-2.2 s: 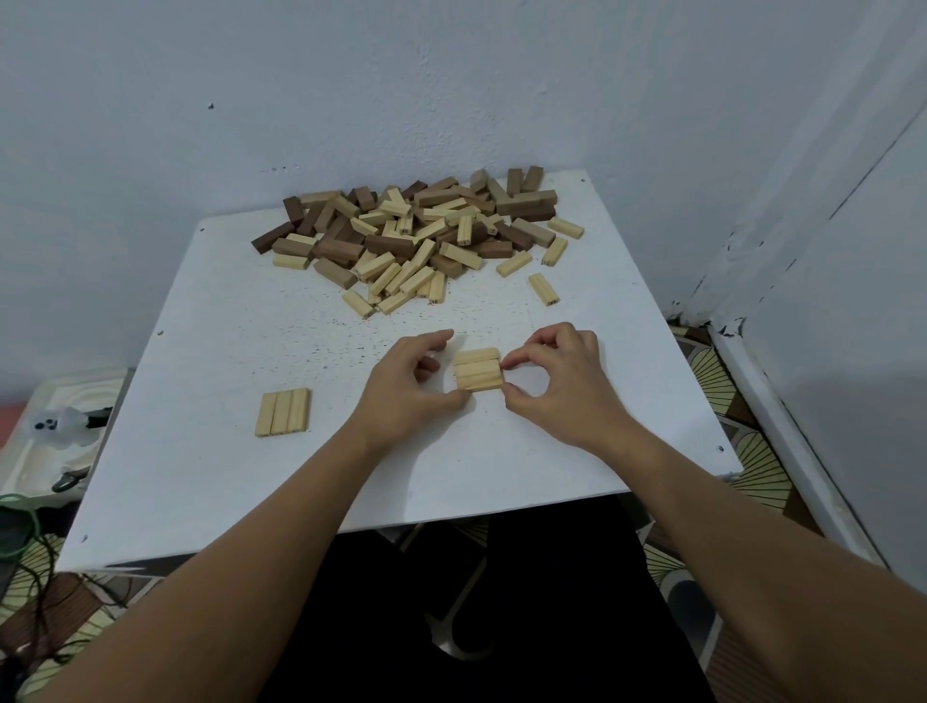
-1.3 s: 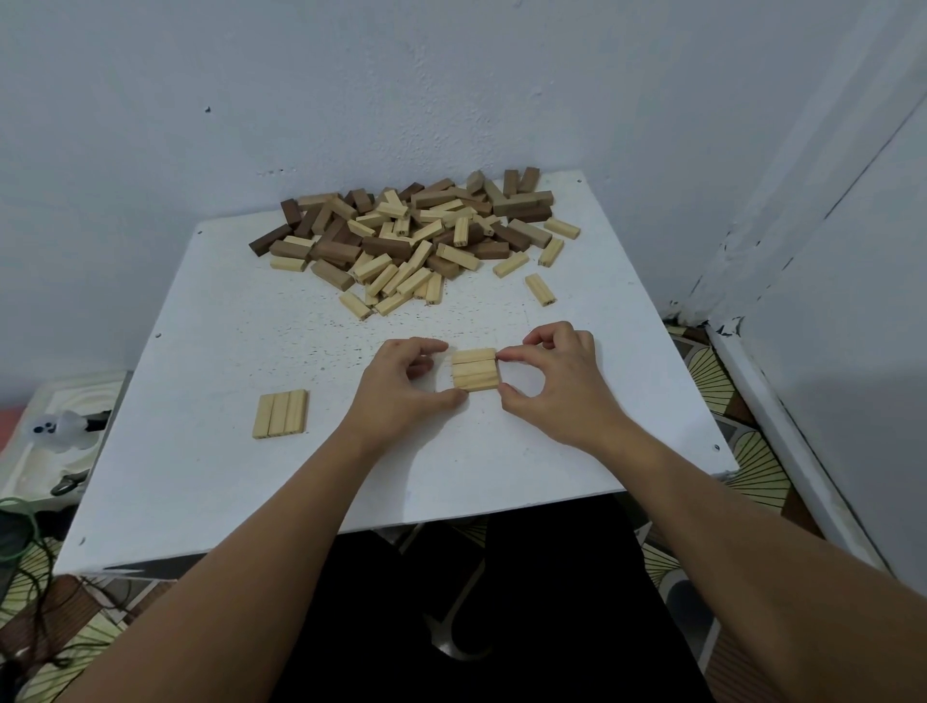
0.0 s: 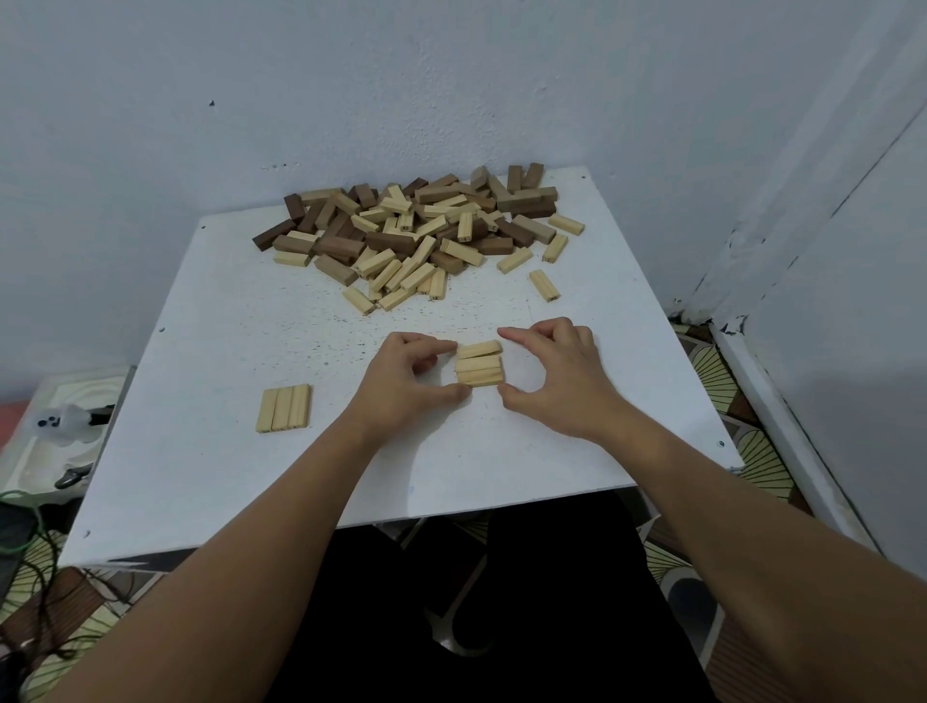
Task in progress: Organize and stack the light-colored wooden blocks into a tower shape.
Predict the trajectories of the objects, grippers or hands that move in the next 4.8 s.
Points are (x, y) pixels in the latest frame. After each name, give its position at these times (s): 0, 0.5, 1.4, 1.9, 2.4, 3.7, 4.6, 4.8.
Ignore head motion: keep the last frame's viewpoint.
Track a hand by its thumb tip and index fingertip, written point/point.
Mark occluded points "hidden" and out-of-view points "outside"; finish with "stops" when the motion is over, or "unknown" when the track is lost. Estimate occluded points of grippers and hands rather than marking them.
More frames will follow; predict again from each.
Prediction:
row of three light wooden blocks: (479, 364) (479, 364) (475, 365) (308, 382) (283, 398) stops
left hand: (468, 385)/(456, 339) (470, 383)/(458, 334) (470, 390)/(464, 344) (306, 415)/(300, 365) (273, 425)/(272, 379) (262, 433)/(266, 384) stops
right hand: (498, 380)/(502, 323) (496, 382)/(494, 328) (490, 380)/(485, 339) (324, 404)/(320, 359) (296, 415)/(301, 370) (290, 421)/(301, 370) stops

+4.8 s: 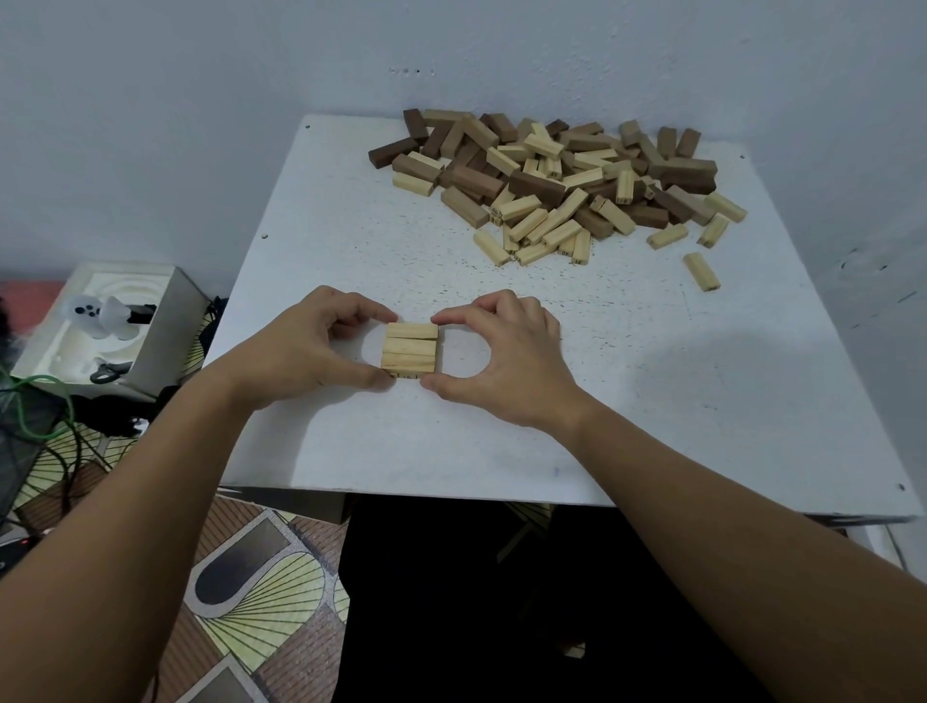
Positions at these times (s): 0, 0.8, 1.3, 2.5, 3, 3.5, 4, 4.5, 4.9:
row of three light wooden blocks: hidden hidden hidden (640, 274) (629, 335) (626, 334) (623, 336) (621, 338) (553, 328)
left hand: (388, 382)/(398, 322) (383, 387)/(395, 323) (480, 253)/(482, 233) (630, 304)/(622, 290) (615, 362)/(615, 332) (631, 372)/(614, 294) (616, 362)/(617, 314) (628, 359)/(624, 308) (554, 353)/(565, 294)
right hand: (425, 373)/(438, 313) (425, 370)/(445, 295) (561, 309)/(560, 276) (656, 295)/(650, 263) (644, 349)/(646, 329) (639, 365)/(644, 295) (640, 355)/(636, 303) (632, 354)/(632, 307) (562, 355)/(564, 295)

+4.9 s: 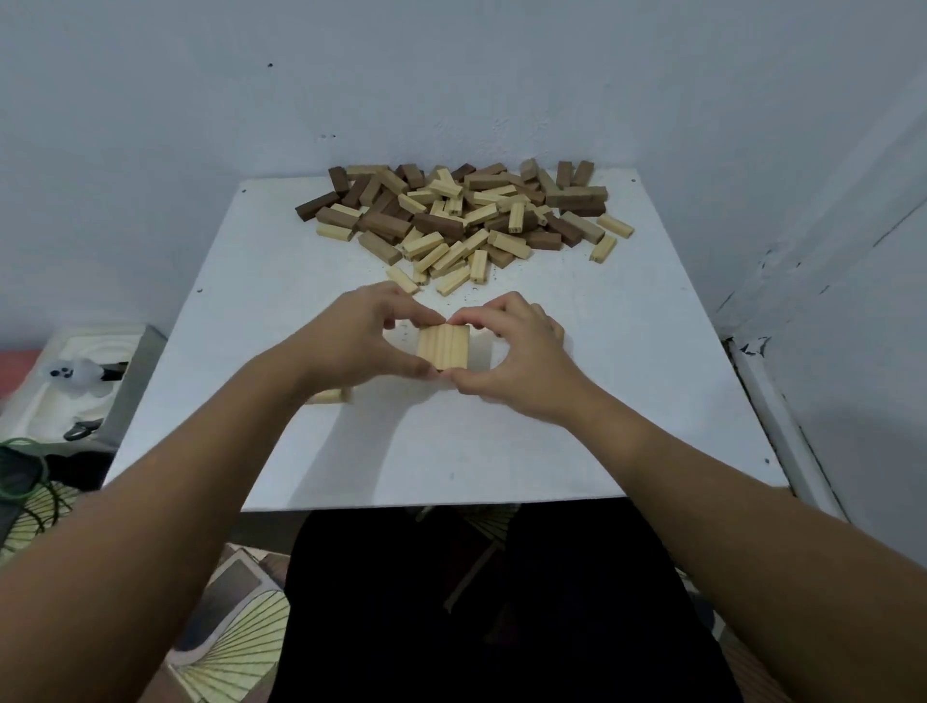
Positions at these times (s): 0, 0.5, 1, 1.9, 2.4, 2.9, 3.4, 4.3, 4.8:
row of three light wooden blocks: (443, 346) (316, 369) stops
row of three light wooden blocks: hidden hidden hidden hidden hidden hidden (470, 296) (493, 334) (500, 362)
left hand: (439, 368)/(449, 316) (305, 393)/(312, 342) (314, 394)/(320, 344) (292, 403)/(303, 351) (288, 364)/(296, 329) (421, 267)/(421, 242) (468, 317)/(461, 298) (480, 350)/(486, 348) (516, 387)/(488, 344)
right hand: (444, 369)/(449, 317) (314, 394)/(320, 343) (321, 393)/(329, 343) (323, 397)/(335, 344) (328, 372)/(342, 327) (488, 308)/(482, 264) (494, 312)/(494, 274) (509, 340)/(507, 330) (526, 365)/(521, 332)

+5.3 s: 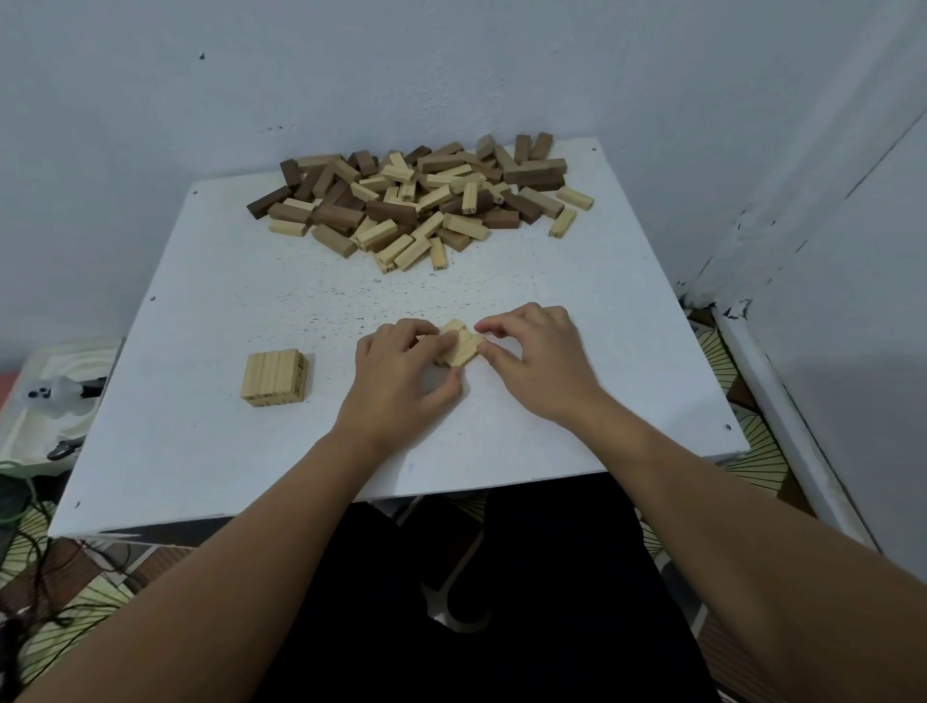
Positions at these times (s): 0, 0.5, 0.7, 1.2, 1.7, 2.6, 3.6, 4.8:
row of three light wooden blocks: (459, 344) (452, 341) (450, 340) (449, 340) (448, 339) (448, 339) (448, 339) (276, 356)
left hand: (456, 371)/(451, 339) (444, 362)/(421, 342) (445, 362)/(427, 344) (443, 363)/(428, 345) (440, 363)/(422, 343) (440, 365)/(424, 343) (442, 368)/(427, 303) (257, 384)/(269, 333)
right hand: (480, 339)/(477, 319) (480, 352)/(480, 323) (476, 352)/(476, 330) (469, 352)/(474, 331) (468, 352)/(479, 336) (466, 352)/(473, 329) (464, 356)/(466, 295) (291, 379)/(292, 331)

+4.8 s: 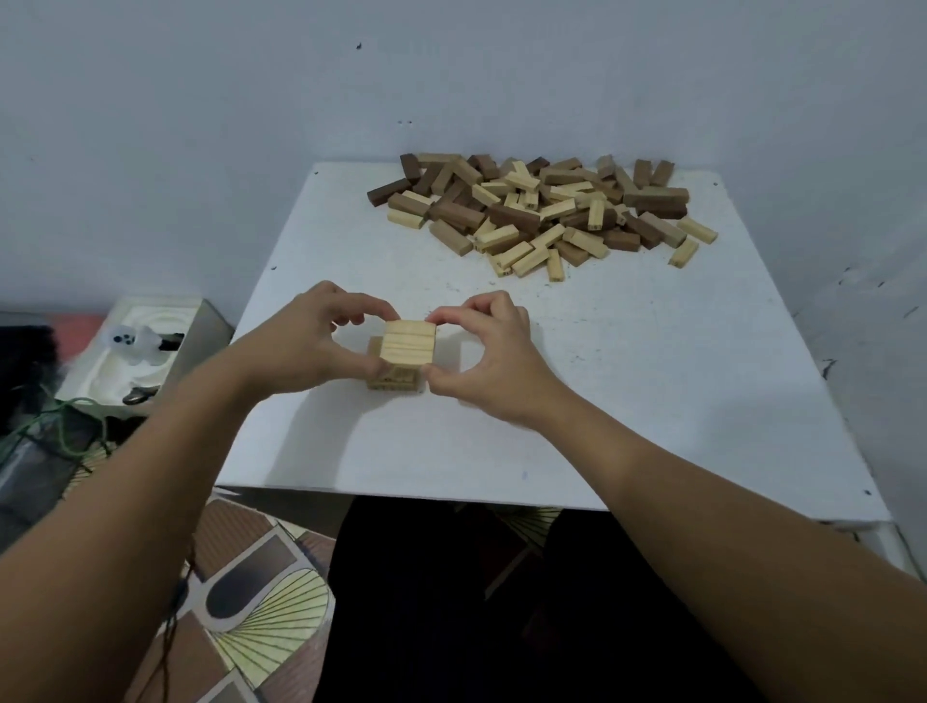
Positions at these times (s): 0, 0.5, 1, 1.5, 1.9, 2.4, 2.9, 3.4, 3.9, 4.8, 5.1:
row of three light wooden blocks: (408, 344) (386, 348) stops
left hand: (393, 368)/(403, 319) (368, 373)/(383, 326) (369, 378)/(379, 328) (369, 381)/(379, 328) (364, 384)/(373, 327) (362, 383)/(373, 332) (368, 388)/(373, 334) (364, 385)/(373, 332) (338, 375)/(358, 308) (543, 291)/(538, 272) (539, 283)/(529, 267)
right hand: (420, 369)/(425, 321) (402, 374)/(406, 325) (403, 375)/(408, 325) (402, 379)/(408, 327) (402, 379)/(410, 326) (402, 378)/(409, 325) (402, 379)/(411, 326) (403, 380)/(413, 327) (426, 336)/(437, 294) (588, 292)/(581, 250) (591, 291)/(576, 269)

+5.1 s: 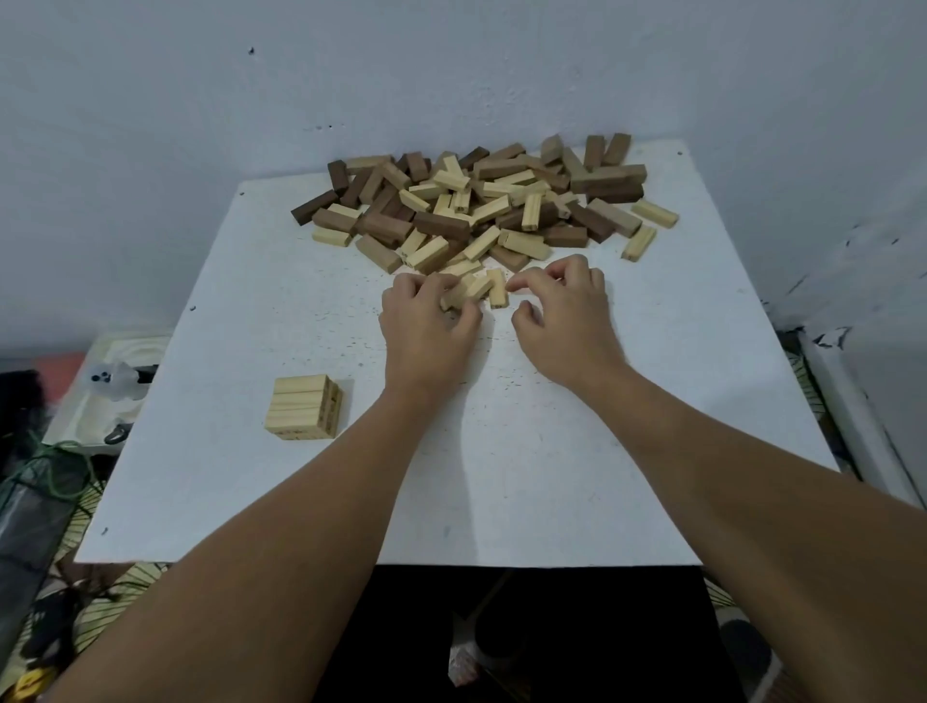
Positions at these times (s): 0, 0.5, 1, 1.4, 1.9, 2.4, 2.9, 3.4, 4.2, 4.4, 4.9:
row of three light wooden blocks: (477, 288) (480, 300) (510, 387) (510, 393) (517, 400) (515, 395) (520, 396) (520, 397) (423, 361) (323, 372) (283, 398)
left hand: (467, 299)/(458, 280) (465, 306)/(460, 290) (505, 391)/(489, 378) (477, 386)/(488, 382) (496, 396)/(494, 383) (503, 429)/(508, 371) (515, 429)/(519, 367) (516, 426)/(520, 367) (423, 391)/(428, 327) (314, 398)/(323, 334) (273, 422)/(284, 364)
right hand: (528, 302)/(511, 277) (513, 316)/(497, 291) (550, 408)/(538, 377) (534, 414)/(534, 372) (522, 418)/(534, 365) (527, 417)/(541, 358) (526, 418)/(544, 347) (523, 421)/(532, 360) (418, 392)/(432, 328) (319, 403)/(331, 342) (280, 429)/(290, 372)

